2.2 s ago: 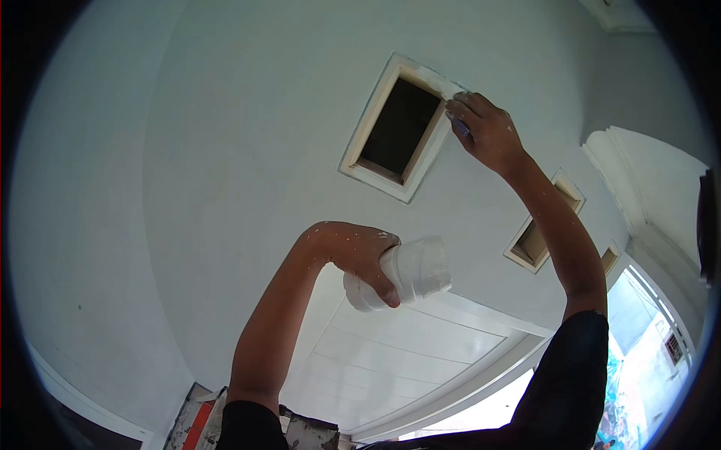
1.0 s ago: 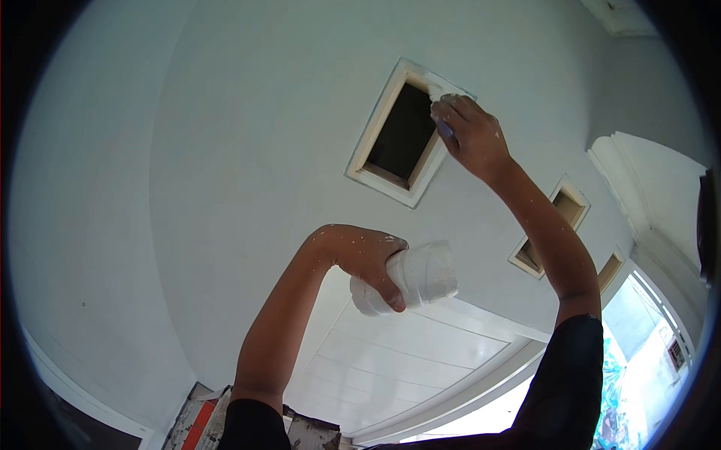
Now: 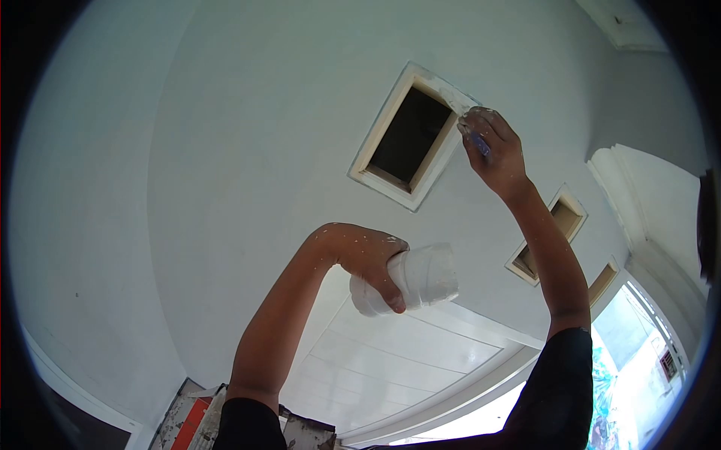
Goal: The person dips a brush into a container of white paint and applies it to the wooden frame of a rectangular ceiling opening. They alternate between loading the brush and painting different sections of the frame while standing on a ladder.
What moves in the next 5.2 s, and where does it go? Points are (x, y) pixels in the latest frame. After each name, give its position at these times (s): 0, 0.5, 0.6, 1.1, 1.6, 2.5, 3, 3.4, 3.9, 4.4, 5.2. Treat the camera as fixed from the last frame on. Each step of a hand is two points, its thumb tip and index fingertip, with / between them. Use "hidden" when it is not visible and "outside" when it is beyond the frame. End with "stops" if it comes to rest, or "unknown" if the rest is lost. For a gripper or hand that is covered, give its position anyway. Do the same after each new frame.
white plastic paint container: (410, 278) (410, 280) (409, 279) (410, 279) (409, 277) (410, 280) (414, 292) (405, 310) (347, 322) (348, 327) (347, 318)
paintbrush with purple handle: (469, 124) (438, 104) (437, 98) (453, 64) (476, 87) (494, 91) (531, 327) (486, 361) (431, 345) (414, 369) (407, 336)
left hand: (393, 316)/(401, 272) (394, 315)/(401, 272) (394, 317)/(402, 274) (394, 316)/(401, 274) (392, 316)/(399, 270) (395, 319)/(400, 270) (390, 320)/(411, 275) (396, 342)/(405, 292) (355, 348)/(339, 309) (351, 351)/(335, 311) (350, 340)/(331, 300)
right hand: (465, 129)/(464, 117) (438, 110)/(436, 95) (437, 104)/(434, 91) (449, 62)/(450, 56) (474, 88)/(474, 78) (488, 88)/(492, 85) (558, 348)/(559, 333) (515, 370)/(515, 352) (452, 358)/(449, 350) (439, 381)/(431, 366) (441, 351)/(433, 341)

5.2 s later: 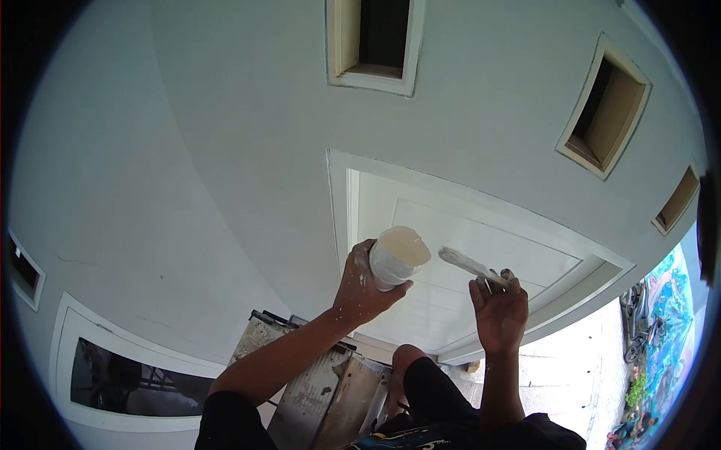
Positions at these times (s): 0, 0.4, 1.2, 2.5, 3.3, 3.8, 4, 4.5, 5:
white plastic paint container: (398, 258) (340, 231) (335, 238) (323, 229) (323, 228) (328, 229) (329, 226) (319, 218) (318, 215)
paintbrush with purple handle: (474, 268) (482, 209) (411, 164) (323, 188) (324, 188) (330, 192) (337, 176) (346, 172) (338, 173)
left hand: (408, 284)/(373, 241) (353, 256)/(316, 219) (348, 256)/(310, 219) (346, 245)/(298, 209) (343, 242)/(302, 208) (345, 246)/(305, 207) (346, 247)/(301, 212) (333, 241)/(291, 203) (334, 241)/(289, 201)
right hand: (519, 283)/(507, 270) (507, 203)/(512, 175) (429, 162)/(439, 136) (319, 199)/(323, 182) (322, 197)/(324, 181) (327, 201)/(331, 185) (342, 179)/(346, 166) (361, 163)/(369, 154) (350, 175)/(353, 162)

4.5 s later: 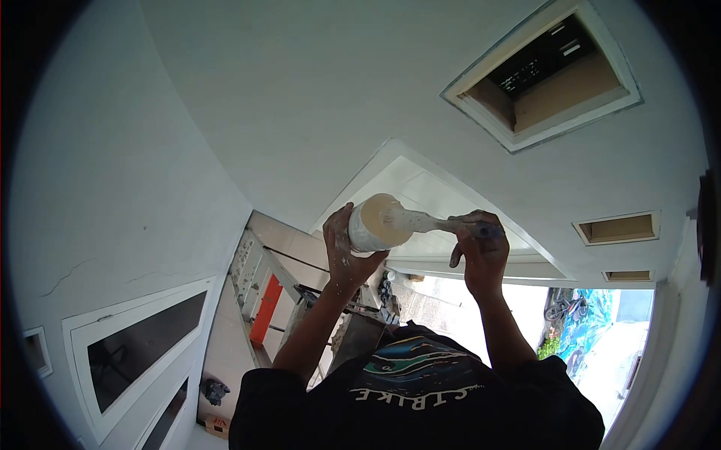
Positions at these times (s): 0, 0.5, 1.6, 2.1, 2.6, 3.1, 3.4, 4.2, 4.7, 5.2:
paintbrush with purple handle: (439, 224) (436, 228) (611, 119) (606, 88) (601, 91) (616, 77) (621, 76) (601, 74) (615, 75) (579, 80)
right hand: (460, 227)/(465, 216) (449, 240)/(456, 229) (619, 163)/(636, 167) (600, 115)/(624, 131) (597, 116)/(623, 129) (617, 98)/(635, 112) (626, 97)/(640, 110) (609, 94)/(618, 95) (613, 90)/(628, 92) (579, 95)/(601, 83)

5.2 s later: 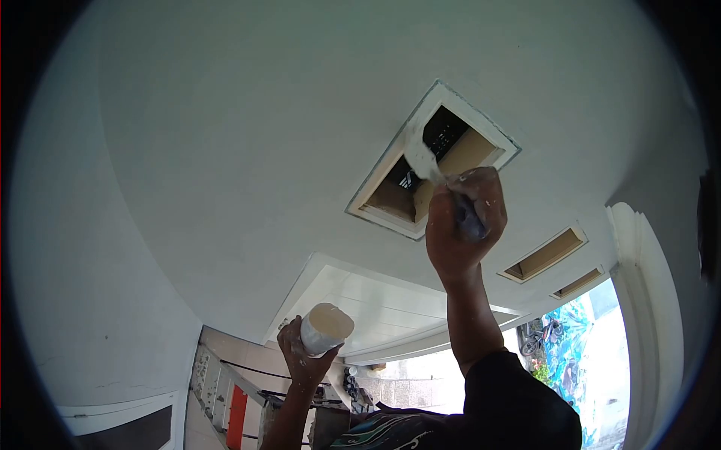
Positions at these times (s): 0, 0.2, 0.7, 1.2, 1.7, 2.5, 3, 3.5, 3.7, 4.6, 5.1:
paintbrush with purple handle: (438, 179) (463, 170) (431, 185) (417, 200) (446, 197) (417, 206) (398, 219) (417, 208) (397, 231) (404, 230) (392, 257)
left hand: (338, 345)/(297, 319) (339, 346)/(297, 319) (339, 346)/(299, 319) (338, 345)/(299, 320) (337, 346)/(297, 319) (340, 346)/(300, 319) (340, 347)/(301, 319) (341, 347)/(302, 320) (340, 346)/(303, 320) (343, 349)/(313, 323) (342, 350)/(315, 328)
right hand: (444, 188)/(454, 176) (469, 184)/(474, 184) (434, 191)/(437, 194) (423, 209)/(431, 212) (448, 217)/(450, 216) (408, 237)/(423, 238) (401, 252)/(413, 251) (408, 244)/(428, 241) (397, 259)/(410, 257) (399, 248)/(410, 254) (394, 265)/(403, 270)

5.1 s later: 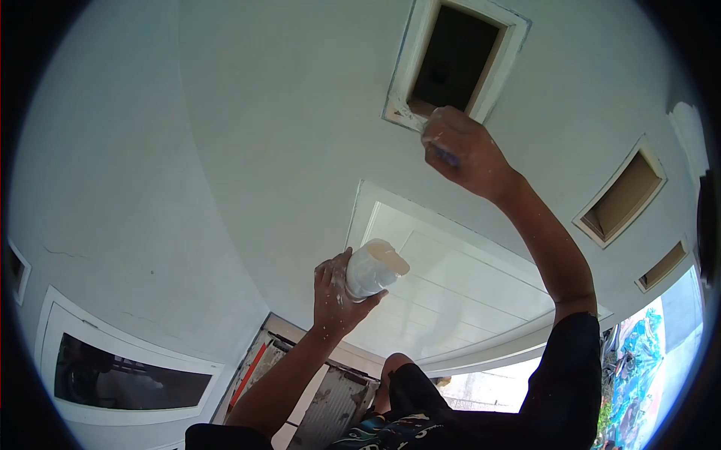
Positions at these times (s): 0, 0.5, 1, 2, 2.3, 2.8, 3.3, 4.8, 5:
white plastic paint container: (374, 269) (373, 269) (372, 271) (374, 272) (369, 269) (371, 282) (376, 286) (371, 271) (370, 269)
paintbrush with purple handle: (424, 128) (423, 115) (435, 106) (426, 114) (463, 227) (397, 290) (396, 279) (426, 270) (423, 266)
left hand: (382, 295)/(350, 252) (378, 293)/(348, 255) (378, 296)/(347, 253) (379, 294)/(351, 254) (379, 292)/(342, 253) (380, 297)/(352, 261) (385, 302)/(362, 267) (385, 296)/(348, 255) (384, 295)/(345, 255)
right hand: (431, 147)/(435, 138) (424, 118)/(434, 110) (437, 108)/(445, 112) (429, 110)/(438, 114) (477, 215)/(483, 215) (398, 300)/(399, 281) (392, 289)/(396, 270) (450, 277)/(454, 272) (447, 275)/(449, 272)

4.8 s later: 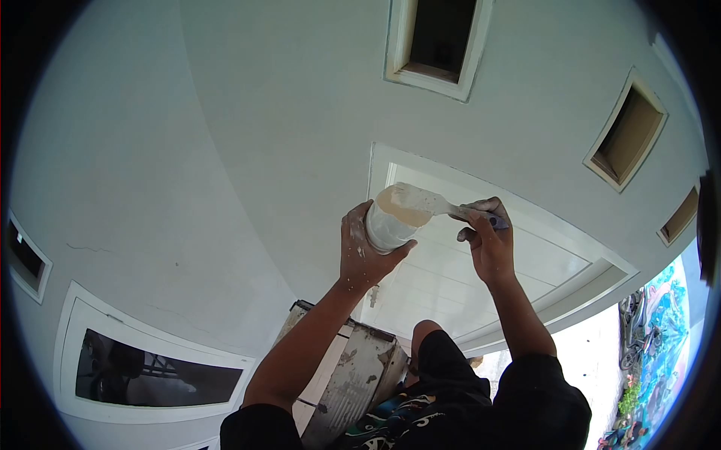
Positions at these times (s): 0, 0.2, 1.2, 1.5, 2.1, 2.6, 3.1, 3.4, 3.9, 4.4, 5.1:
paintbrush with purple handle: (448, 208) (445, 206) (431, 81) (426, 84) (421, 91) (416, 81) (417, 86) (412, 89) (417, 89) (410, 89) (426, 83)
right hand: (473, 212)/(476, 208) (470, 212)/(471, 210) (431, 92)/(439, 89) (429, 96)/(437, 95) (422, 101)/(433, 98) (418, 91)/(429, 88) (416, 94)/(426, 89) (413, 99)/(423, 92) (416, 99)/(428, 90) (409, 99)/(420, 92) (424, 88)/(436, 85)

